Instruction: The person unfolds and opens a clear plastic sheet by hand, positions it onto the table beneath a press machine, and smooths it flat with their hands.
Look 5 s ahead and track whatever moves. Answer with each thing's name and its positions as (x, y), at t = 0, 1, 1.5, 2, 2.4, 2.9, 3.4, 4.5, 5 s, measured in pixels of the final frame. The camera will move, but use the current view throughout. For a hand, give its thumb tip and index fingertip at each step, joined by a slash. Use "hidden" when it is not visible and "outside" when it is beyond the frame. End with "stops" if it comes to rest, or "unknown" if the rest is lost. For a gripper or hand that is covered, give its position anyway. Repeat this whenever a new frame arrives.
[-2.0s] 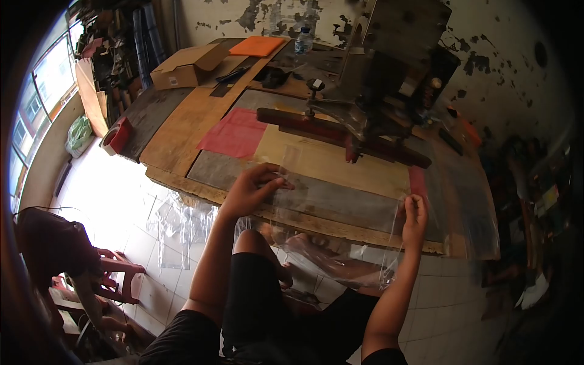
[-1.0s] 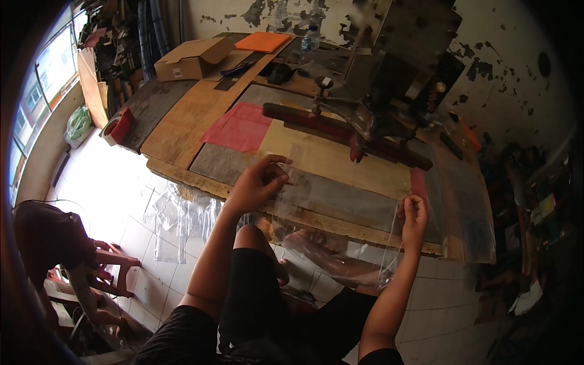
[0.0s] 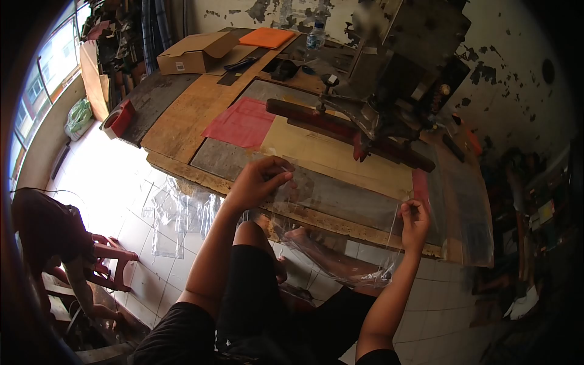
clear plastic sheet: (337, 224) (349, 202) (349, 201) (348, 202) (350, 201) (351, 202) (351, 203) (354, 194) (354, 201)
left hand: (291, 176)/(288, 170) (308, 149)/(304, 146) (312, 143)/(309, 140) (309, 144)/(308, 140) (311, 143)/(309, 141) (311, 144)/(310, 141) (311, 145)/(310, 142) (293, 167)/(294, 160) (270, 223)/(264, 204)
right hand: (403, 203)/(404, 205) (400, 180)/(398, 174) (402, 176)/(399, 171) (403, 176)/(399, 171) (401, 175)/(398, 170) (402, 175)/(399, 170) (402, 176)/(399, 170) (416, 201)/(412, 196) (393, 252)/(413, 245)

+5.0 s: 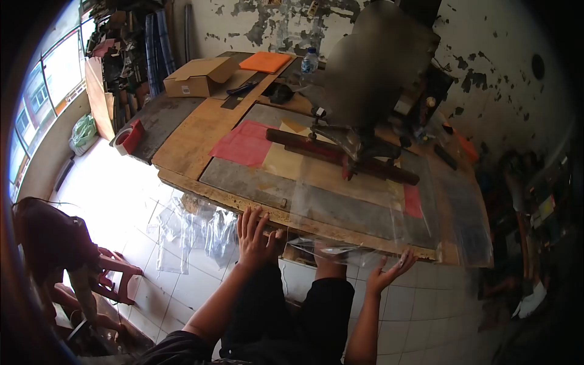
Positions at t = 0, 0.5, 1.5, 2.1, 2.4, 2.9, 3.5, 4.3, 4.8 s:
clear plastic sheet: (348, 210) (348, 210) (348, 210) (348, 210) (347, 209) (342, 221) (338, 227) (327, 225) (329, 219)
left hand: (272, 233)/(266, 215) (270, 231)/(266, 216) (271, 232)/(265, 216) (268, 233)/(266, 215) (267, 236)/(265, 215) (266, 242)/(261, 220) (292, 190)/(288, 184) (283, 182)/(277, 180) (280, 179)/(280, 178)
right hand: (387, 256)/(406, 249) (386, 256)/(407, 250) (386, 256)/(407, 251) (408, 261)/(414, 248) (415, 228)/(408, 223) (400, 238)/(400, 226) (392, 264)/(402, 254) (282, 263)/(269, 268) (283, 258)/(273, 260)

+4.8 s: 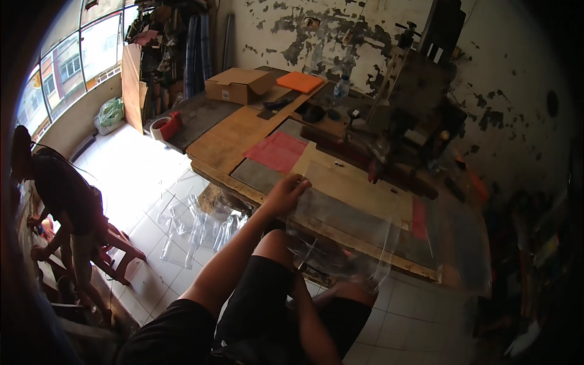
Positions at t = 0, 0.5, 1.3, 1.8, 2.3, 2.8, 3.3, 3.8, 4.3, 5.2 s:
clear plastic sheet: (343, 229) (331, 234) (319, 281) (357, 282) (319, 270) (319, 283) (320, 279) (250, 184) (167, 198) (243, 248)
left hand: (308, 183)/(306, 184) (299, 176)/(304, 178) (280, 248)/(316, 256) (311, 261)/(316, 257) (336, 261)/(336, 253) (334, 292)/(337, 269) (330, 278)/(330, 270) (165, 183)/(173, 173) (106, 214)/(106, 208) (149, 237)/(157, 232)
right hand: (291, 265)/(282, 266) (321, 296)/(319, 283) (364, 286)/(373, 275) (413, 283)/(416, 281) (343, 294)/(357, 276) (345, 287)/(350, 273) (349, 283)/(359, 267) (364, 300)/(371, 291) (279, 262)/(293, 240) (296, 292)/(296, 291)

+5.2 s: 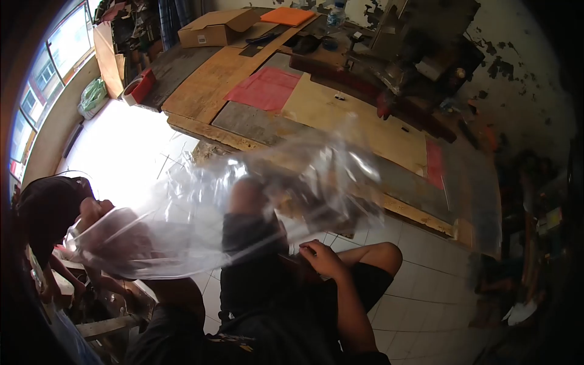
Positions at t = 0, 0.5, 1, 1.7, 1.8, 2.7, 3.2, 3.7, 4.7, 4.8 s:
clear plastic sheet: (233, 210) (345, 222) (328, 212) (370, 258) (370, 258) (382, 260) stops
left hand: (108, 235)/(116, 224) (292, 182)/(296, 176) (258, 164)/(262, 160) (330, 232)/(335, 229) (326, 226)/(336, 218) (348, 231)/(353, 210) (352, 232)/(352, 228) (354, 236)/(349, 231) (354, 229)/(356, 219) (354, 228)/(353, 218)
right hand: (300, 251)/(301, 248) (366, 282)/(338, 283) (358, 281)/(349, 278) (384, 262)/(372, 222) (390, 254)/(374, 218) (418, 252)/(387, 226) (414, 254)/(390, 228) (412, 255)/(387, 231) (404, 256)/(371, 229) (401, 255)/(370, 228)

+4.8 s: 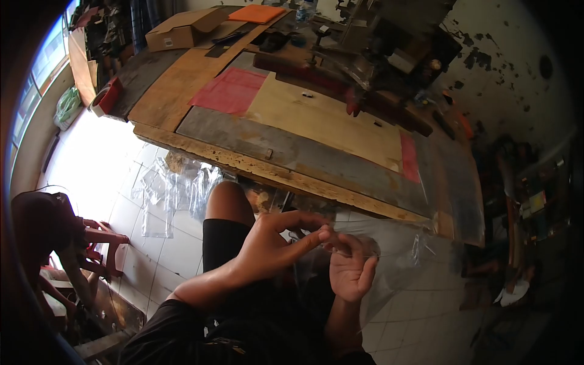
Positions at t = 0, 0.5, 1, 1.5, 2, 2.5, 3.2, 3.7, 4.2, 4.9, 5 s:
clear plastic sheet: (358, 266) (324, 246) (343, 261) (341, 288) (335, 291) (337, 291) (340, 289) (337, 285) (322, 255) (317, 250) (318, 251)
left hand: (324, 236)/(323, 224) (279, 195)/(286, 194) (285, 211)/(288, 201) (320, 303)/(364, 250) (311, 311)/(352, 253) (310, 302)/(342, 246) (310, 294)/(333, 276) (311, 287)/(332, 266) (268, 244)/(282, 218) (280, 223)/(288, 217) (286, 221)/(291, 216)
right hand: (378, 258)/(342, 233) (329, 280)/(317, 265) (371, 312)/(385, 257) (353, 298)/(338, 262) (311, 295)/(308, 254) (314, 282)/(315, 251) (321, 297)/(301, 262) (328, 284)/(313, 256) (389, 286)/(419, 254) (392, 269)/(382, 264) (392, 262)/(386, 258)

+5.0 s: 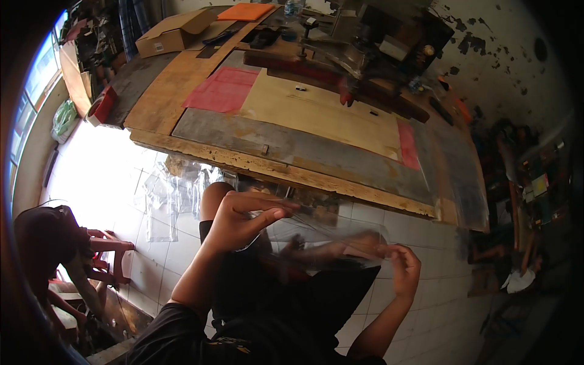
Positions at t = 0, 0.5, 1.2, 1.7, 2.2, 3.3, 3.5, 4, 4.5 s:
clear plastic sheet: (319, 245) (311, 249) (306, 257) (304, 253) (302, 249) (361, 260) (355, 263) (347, 261) (338, 224)
left hand: (285, 215)/(289, 211) (323, 244)/(329, 230) (317, 235)/(320, 224) (332, 234)/(336, 221) (333, 227)/(341, 218) (350, 247)/(349, 233) (344, 250)/(343, 234) (306, 248)/(309, 232) (305, 154)/(299, 153)
right hand: (396, 251)/(390, 248) (336, 255)/(347, 244) (342, 234)/(348, 219) (347, 233)/(351, 223) (349, 232)/(349, 229) (379, 254)/(394, 238) (377, 254)/(384, 246) (392, 252)/(396, 249) (410, 177)/(403, 178)

